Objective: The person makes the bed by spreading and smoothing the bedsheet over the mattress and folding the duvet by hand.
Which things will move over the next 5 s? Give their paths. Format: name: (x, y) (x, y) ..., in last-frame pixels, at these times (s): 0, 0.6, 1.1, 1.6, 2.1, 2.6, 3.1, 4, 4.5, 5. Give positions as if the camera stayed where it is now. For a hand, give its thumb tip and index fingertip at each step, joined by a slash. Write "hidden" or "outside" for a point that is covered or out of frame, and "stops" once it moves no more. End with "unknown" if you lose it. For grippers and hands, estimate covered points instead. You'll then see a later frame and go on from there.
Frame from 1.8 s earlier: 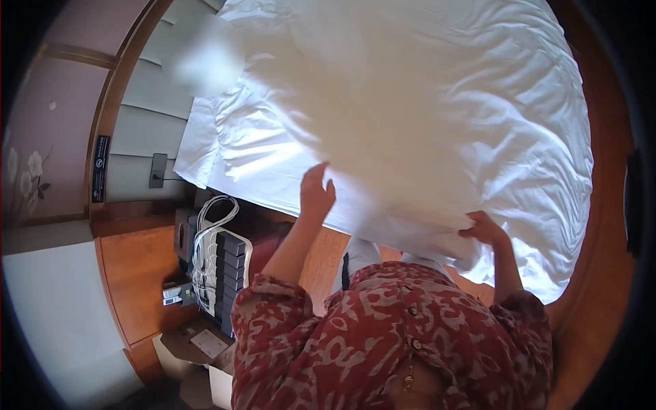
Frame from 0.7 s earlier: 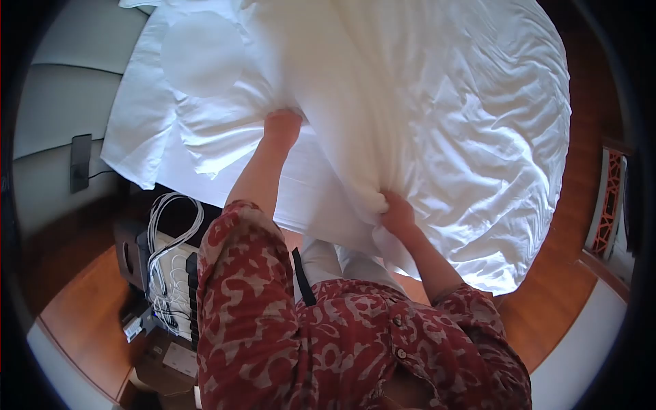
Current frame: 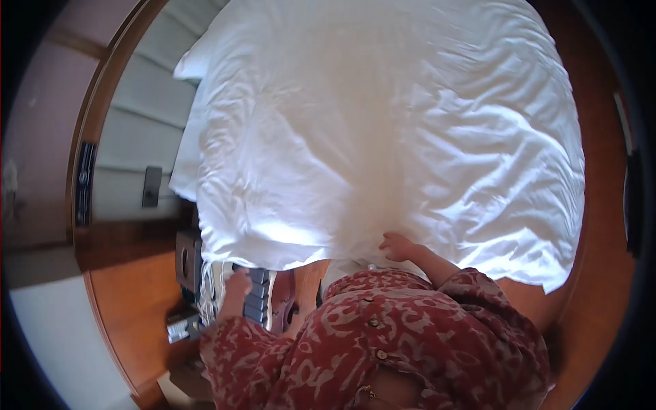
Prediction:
white duvet: (379, 123) (432, 108) (432, 108) (478, 134) (494, 145) (481, 141) (477, 125) (535, 162) (552, 174) (519, 153)
left hand: (248, 278)/(246, 271) (313, 226)/(313, 212) (357, 197)/(365, 183) (391, 222)/(392, 211) (456, 217)/(468, 194) (451, 222)/(465, 196) (440, 241)/(442, 233) (520, 204)/(520, 181) (525, 274)/(528, 269) (517, 250)/(522, 232)
right hand: (387, 252)/(382, 244) (400, 270)/(401, 267) (426, 225)/(429, 217) (475, 190)/(479, 178) (503, 306)/(503, 306) (496, 161)/(497, 150) (491, 315)/(494, 310) (556, 267)/(562, 259) (548, 228)/(552, 214) (557, 265)/(560, 259)

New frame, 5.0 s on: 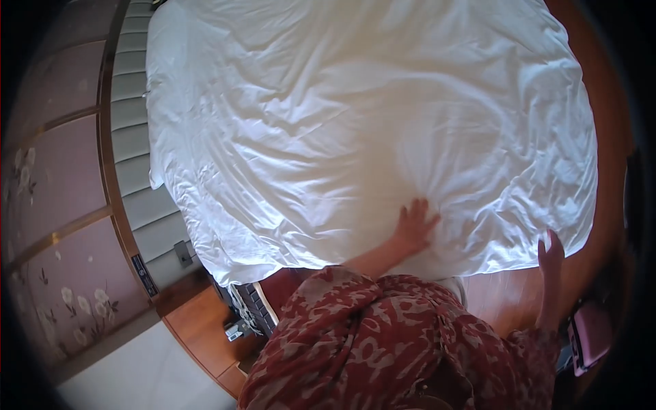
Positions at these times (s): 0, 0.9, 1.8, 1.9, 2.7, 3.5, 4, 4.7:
white duvet: (359, 123) (247, 196) (201, 213) (199, 207) (193, 181) (179, 190) (217, 143) (226, 149)
left hand: (428, 244)/(436, 215) (275, 272)/(274, 266) (213, 284)/(213, 283) (210, 273)/(210, 273) (213, 253)/(216, 245) (224, 272)/(226, 268) (209, 275)/(211, 263) (251, 293)/(260, 280)
right hand: (542, 241)/(549, 229) (357, 272)/(359, 260) (334, 241)/(340, 233) (290, 263)/(298, 257) (220, 243)/(224, 236) (170, 230)/(174, 223) (217, 203)/(232, 190) (328, 279)/(329, 266)

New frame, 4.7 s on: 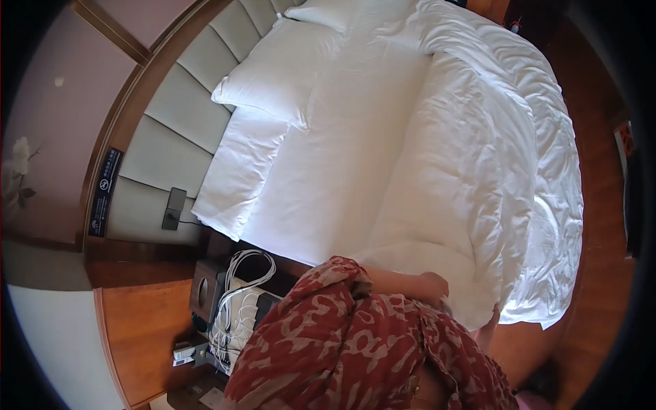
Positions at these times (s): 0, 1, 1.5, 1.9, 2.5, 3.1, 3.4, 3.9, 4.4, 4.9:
white duvet: (477, 159) (333, 168) (461, 174) (493, 217) (484, 221) (486, 231) (480, 236) (479, 244) (473, 238) (495, 246)
left hand: (435, 310)/(442, 297) (160, 178)/(162, 172) (435, 217)/(438, 199) (464, 332)/(474, 317) (416, 315)/(421, 309) (408, 249)/(420, 257) (419, 235)/(419, 228) (416, 209)/(413, 203) (402, 242)/(391, 234) (418, 270)/(417, 267)
right hand: (495, 301)/(486, 294) (229, 43)/(229, 45) (550, 160)/(542, 155) (534, 311)/(530, 306) (399, 263)/(407, 241) (439, 293)/(448, 283) (426, 295)/(444, 278) (417, 330)/(418, 323) (462, 288)/(458, 288) (498, 314)/(502, 298)

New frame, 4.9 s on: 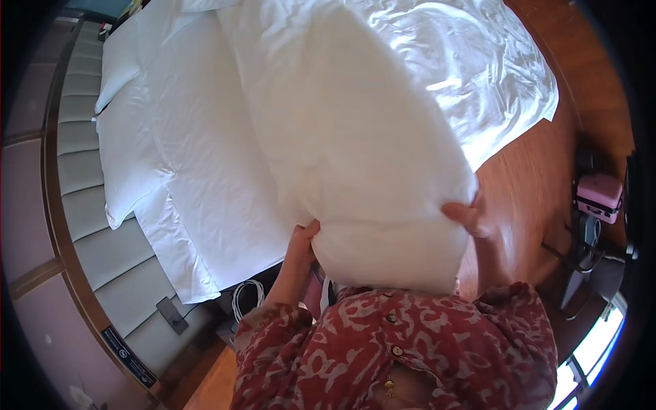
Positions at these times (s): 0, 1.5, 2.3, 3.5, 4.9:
white duvet: (384, 108) (419, 73) (432, 49) (429, 37) (483, 17)
left hand: (319, 215)/(324, 208) (359, 151)/(353, 129) (426, 105)/(421, 90) (475, 106)/(465, 90) (508, 43)/(501, 33)
right hand: (447, 202)/(441, 171) (453, 168)/(456, 154) (460, 179)/(455, 172) (488, 92)/(480, 75) (542, 58)/(537, 52)

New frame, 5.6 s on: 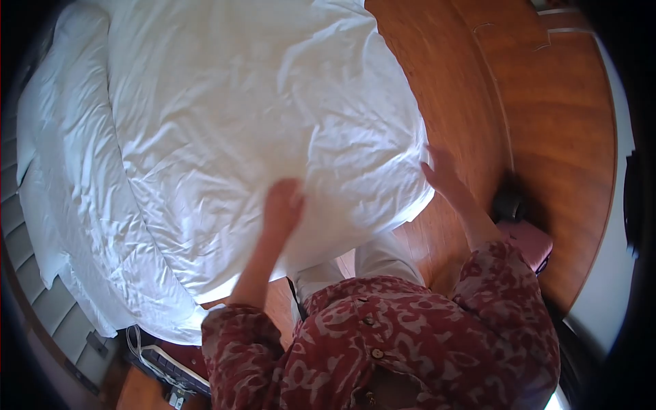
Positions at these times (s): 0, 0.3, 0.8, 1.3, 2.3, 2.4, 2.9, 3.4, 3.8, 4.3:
white duvet: (231, 138) (254, 133) (307, 102) (223, 130) (223, 130) (223, 130) outside outside outside outside
left hand: (302, 197)/(298, 181) (294, 167)/(278, 147) (380, 191)/(361, 172) (379, 191)/(359, 171) (435, 47)/(422, 46) (406, 44)/(396, 41) outside/(296, 0) outside outside outside
right hand: (422, 164)/(427, 146) (332, 157)/(318, 143) (457, 190)/(446, 177) (476, 172)/(467, 162) (432, 40)/(424, 41) (417, 21)/(409, 22) outside outside outside outside

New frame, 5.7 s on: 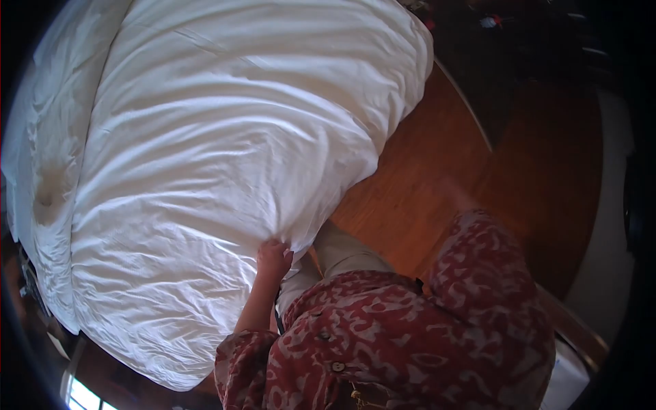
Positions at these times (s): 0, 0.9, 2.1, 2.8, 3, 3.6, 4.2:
white duvet: (220, 159) (270, 93) (265, 84) (264, 57) (248, 40) stops
left hand: (289, 251)/(288, 245) (317, 176)/(301, 155) (365, 142)/(348, 117) (407, 84)/(389, 74) (426, 66)/(409, 59) unknown
right hand: (435, 174)/(433, 162) (432, 79)/(427, 65) (431, 47)/(437, 48) (422, 30)/(423, 30) (456, 52)/(458, 51) (466, 30)/(467, 32) outside

